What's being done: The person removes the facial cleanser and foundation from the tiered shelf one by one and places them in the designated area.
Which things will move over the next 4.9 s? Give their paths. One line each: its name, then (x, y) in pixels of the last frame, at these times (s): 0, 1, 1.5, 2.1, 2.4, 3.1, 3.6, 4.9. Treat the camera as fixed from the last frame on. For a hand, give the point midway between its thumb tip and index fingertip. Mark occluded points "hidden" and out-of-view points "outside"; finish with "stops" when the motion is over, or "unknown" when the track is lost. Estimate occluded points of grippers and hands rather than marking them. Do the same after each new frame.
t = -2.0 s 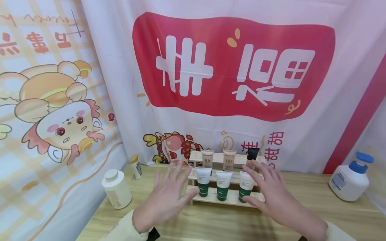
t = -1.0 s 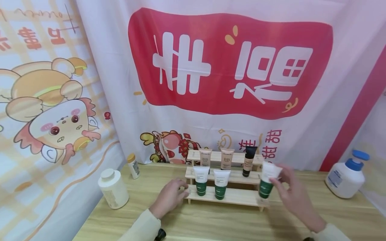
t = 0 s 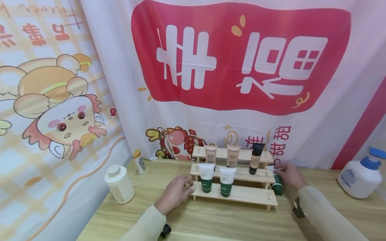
white and green facial cleanser tube: (227, 181) (227, 181) (227, 181) (227, 182) (230, 185) (294, 175) (291, 183) (288, 185)
right hand: (271, 170) (271, 166) (231, 176) (225, 175) (229, 178) (291, 161) (286, 169) (276, 157)

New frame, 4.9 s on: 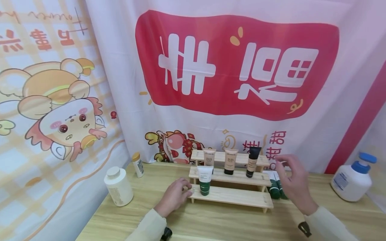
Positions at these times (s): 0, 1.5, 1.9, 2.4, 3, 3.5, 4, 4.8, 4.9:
white and green facial cleanser tube: (205, 180) (207, 182) (251, 184) (303, 185) (295, 186) (299, 189) stops
black and beige foundation tube: (253, 162) (253, 162) (253, 162) (253, 162) (253, 162) (253, 162) (254, 164) (289, 186) (295, 197)
right hand: (272, 160) (206, 177) (253, 177) (300, 170) (293, 176) (281, 159) (252, 154) (283, 170) (286, 178)

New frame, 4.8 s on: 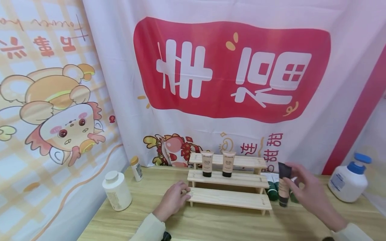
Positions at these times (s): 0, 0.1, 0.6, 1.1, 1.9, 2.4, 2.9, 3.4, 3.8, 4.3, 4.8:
black and beige foundation tube: (284, 185) (290, 196) (283, 222) (282, 221) (284, 228) stops
beige BB cream tube with black cap: (228, 164) (228, 164) (228, 164) (228, 164) (228, 164) (232, 164) (250, 167) (300, 206) (300, 224) (298, 223) (299, 227)
right hand: (280, 171) (283, 179) (273, 206) (275, 205) (230, 160) (229, 155) (250, 159) (292, 189) (291, 209) (290, 207) (266, 187)

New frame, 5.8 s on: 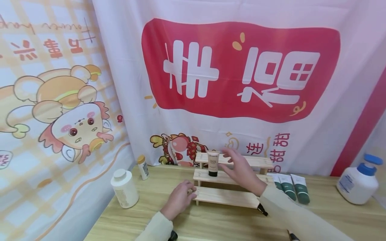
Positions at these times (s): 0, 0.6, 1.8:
beige BB cream tube with black cap: (213, 163) (216, 165) (312, 206)
right hand: (216, 158) (212, 158) (305, 191)

